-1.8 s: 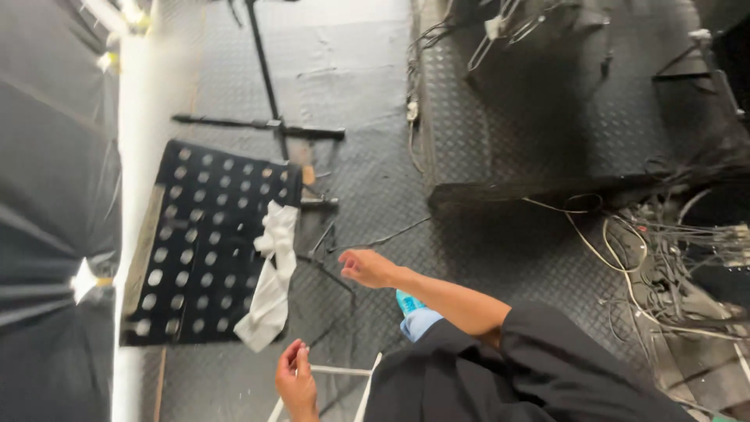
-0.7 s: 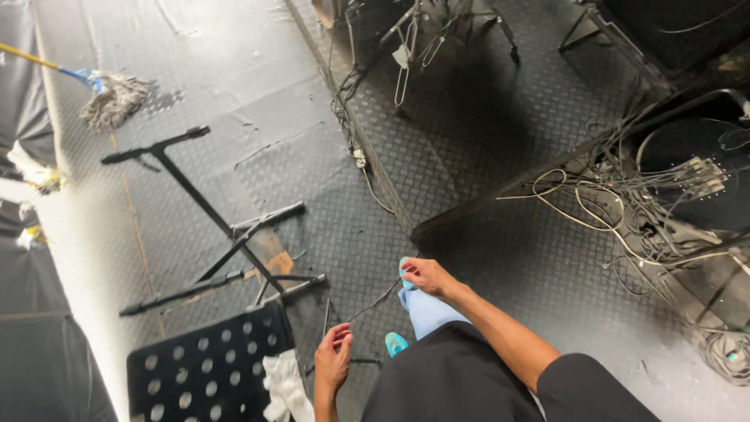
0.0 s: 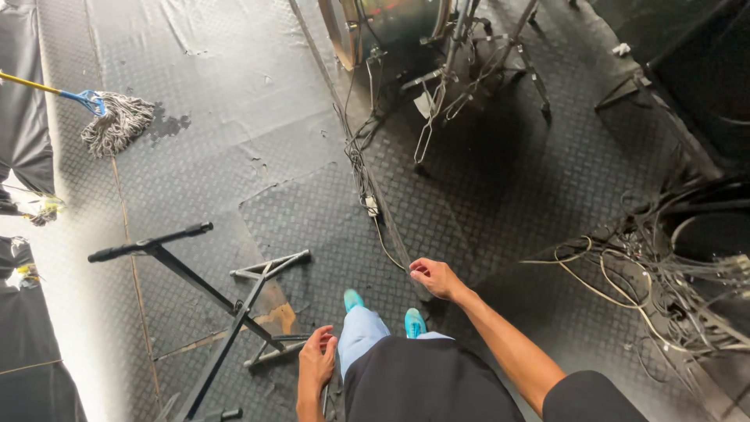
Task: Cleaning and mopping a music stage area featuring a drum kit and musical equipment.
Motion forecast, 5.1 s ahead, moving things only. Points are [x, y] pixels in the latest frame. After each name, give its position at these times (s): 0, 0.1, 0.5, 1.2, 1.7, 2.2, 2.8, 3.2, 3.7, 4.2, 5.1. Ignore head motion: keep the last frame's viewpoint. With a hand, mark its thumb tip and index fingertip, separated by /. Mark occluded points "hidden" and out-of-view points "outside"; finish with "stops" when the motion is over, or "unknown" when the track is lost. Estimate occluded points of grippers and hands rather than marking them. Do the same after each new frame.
chrome cymbal stand: [452, 61] [452, 61] [452, 61] [452, 61] outside outside outside outside outside outside [220, 38]
left hand: [334, 341]/[331, 329] [326, 326]/[324, 314] [286, 240]/[288, 232] [307, 86]/[311, 81] outside [459, 3]/outside outside outside [272, 17]/[276, 5] [193, 25]/[193, 21] [221, 46]/[228, 39]
right hand: [415, 276]/[412, 271] [405, 261]/[404, 256] [376, 186]/[381, 183] outside outside outside outside outside outside outside [203, 31]/[209, 36]

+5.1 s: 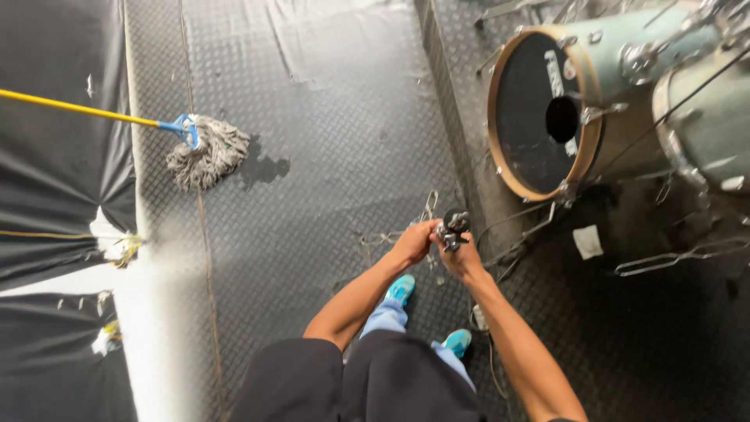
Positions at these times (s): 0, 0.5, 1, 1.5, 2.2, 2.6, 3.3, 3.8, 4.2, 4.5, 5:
chrome cymbal stand: [445, 238] [455, 225] [456, 230] [448, 239] [380, 200] stops
left hand: [438, 239]/[448, 230] [440, 226]/[451, 219] [441, 230]/[458, 220] [436, 246]/[438, 245] [449, 248]/[445, 243] [507, 288]/[502, 277] outside outside outside [733, 260]/[726, 255] [637, 310]/[647, 307]
right hand: [432, 235]/[436, 239] [440, 224]/[442, 227] [448, 229]/[445, 220] [466, 259]/[473, 243] [573, 334]/[583, 324] [660, 362]/[670, 351] outside outside outside outside [695, 415]/[706, 407]

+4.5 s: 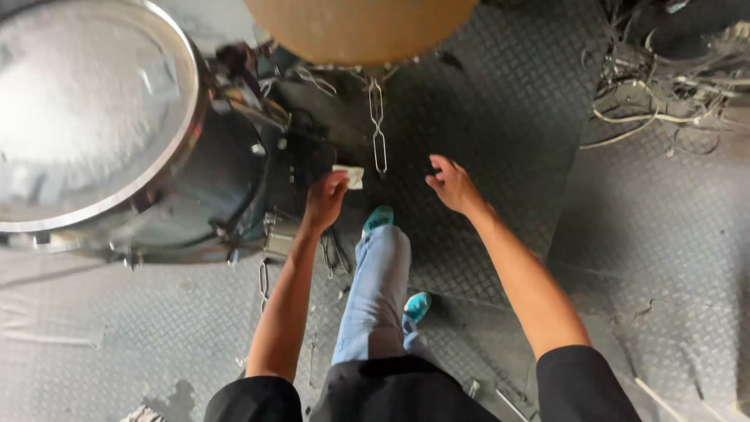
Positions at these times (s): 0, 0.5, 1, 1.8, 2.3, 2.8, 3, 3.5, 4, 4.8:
small white paper napkin: [349, 177] [349, 177] [349, 177] [348, 170] [350, 182] [416, 201] [472, 244] [621, 362] [722, 414] outside
left hand: [350, 182]/[348, 175] [348, 320]/[350, 306] [397, 348]/[403, 338] [360, 208]/[363, 201] [330, 178]/[335, 170] [405, 214]/[406, 187] [472, 250]/[476, 233] [646, 381]/[648, 364] outside outside
right hand: [429, 181]/[432, 158] [469, 307]/[470, 287] [423, 320]/[420, 301] [354, 178]/[351, 167] [355, 189]/[353, 183] [427, 228]/[435, 219] [492, 287]/[504, 274] [647, 418]/[666, 409] outside outside

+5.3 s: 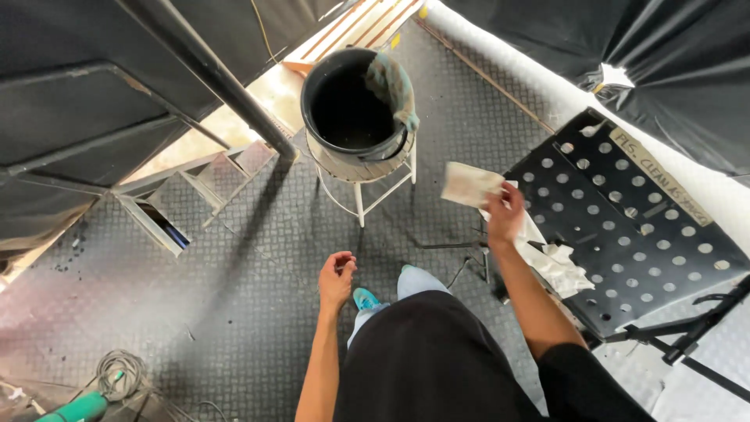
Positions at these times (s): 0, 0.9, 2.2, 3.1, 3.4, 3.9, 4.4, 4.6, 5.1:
left hand: [352, 250]/[349, 241] [328, 268]/[325, 263] outside outside outside outside outside outside outside
right hand: [489, 218]/[498, 204] [366, 215]/[362, 208] outside outside outside outside outside outside outside

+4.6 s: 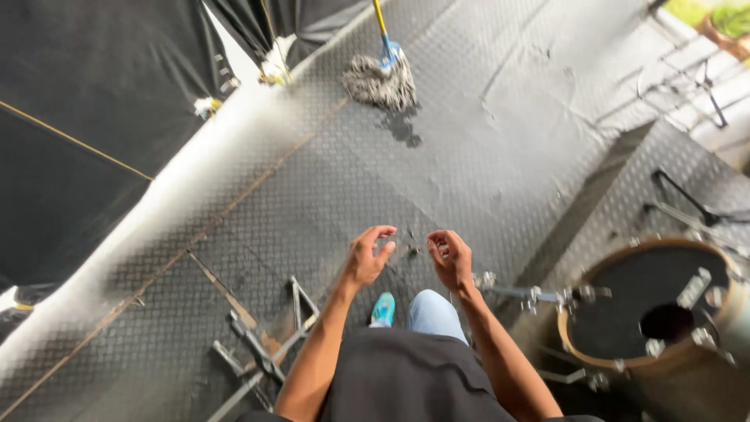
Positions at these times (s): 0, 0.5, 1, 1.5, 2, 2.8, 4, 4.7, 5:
string mop with yellow handle: [389, 56] [389, 56] [389, 56] [389, 56] outside outside [439, 240] outside outside
left hand: [393, 243]/[395, 231] [380, 85]/[380, 75] outside outside outside outside [396, 292]/[398, 307] outside outside
right hand: [430, 242]/[430, 239] [421, 93]/[419, 90] outside outside outside outside [479, 317]/[443, 297] outside outside

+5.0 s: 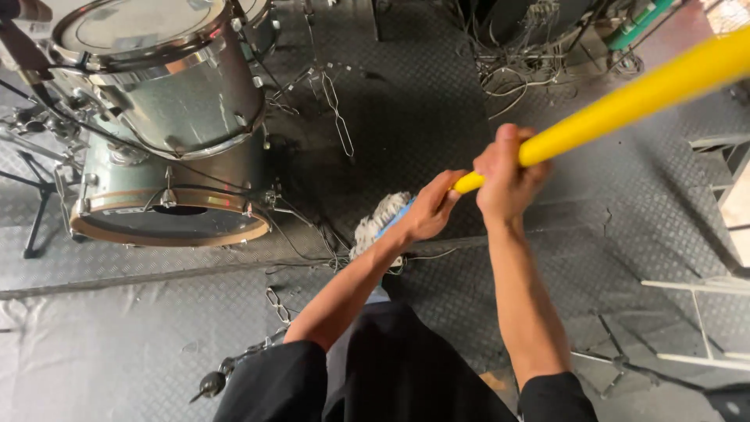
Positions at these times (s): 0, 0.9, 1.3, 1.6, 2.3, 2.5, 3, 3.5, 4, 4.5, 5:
string mop with yellow handle: [396, 220] [409, 168] [415, 172] [413, 165] [375, 66] [371, 69] [385, 99] [373, 72] [403, 126] [383, 105] [377, 84]
left hand: [456, 191]/[470, 176] [458, 183]/[463, 173] [484, 239]/[482, 228] [468, 231]/[465, 220] [413, 133]/[413, 120] [410, 140]/[408, 120] [432, 170]/[429, 155] [407, 126]/[405, 112] [459, 193]/[457, 190] [432, 173]/[427, 152] [420, 158]/[415, 138]
right hand: [508, 128]/[498, 157] [453, 197]/[453, 194] [497, 247]/[503, 231] [495, 255]/[493, 236] [415, 115]/[418, 122] [422, 119]/[422, 123] [449, 167]/[444, 162] [421, 120]/[418, 119] [478, 203]/[475, 198] [448, 167]/[441, 164] [423, 129]/[425, 142]

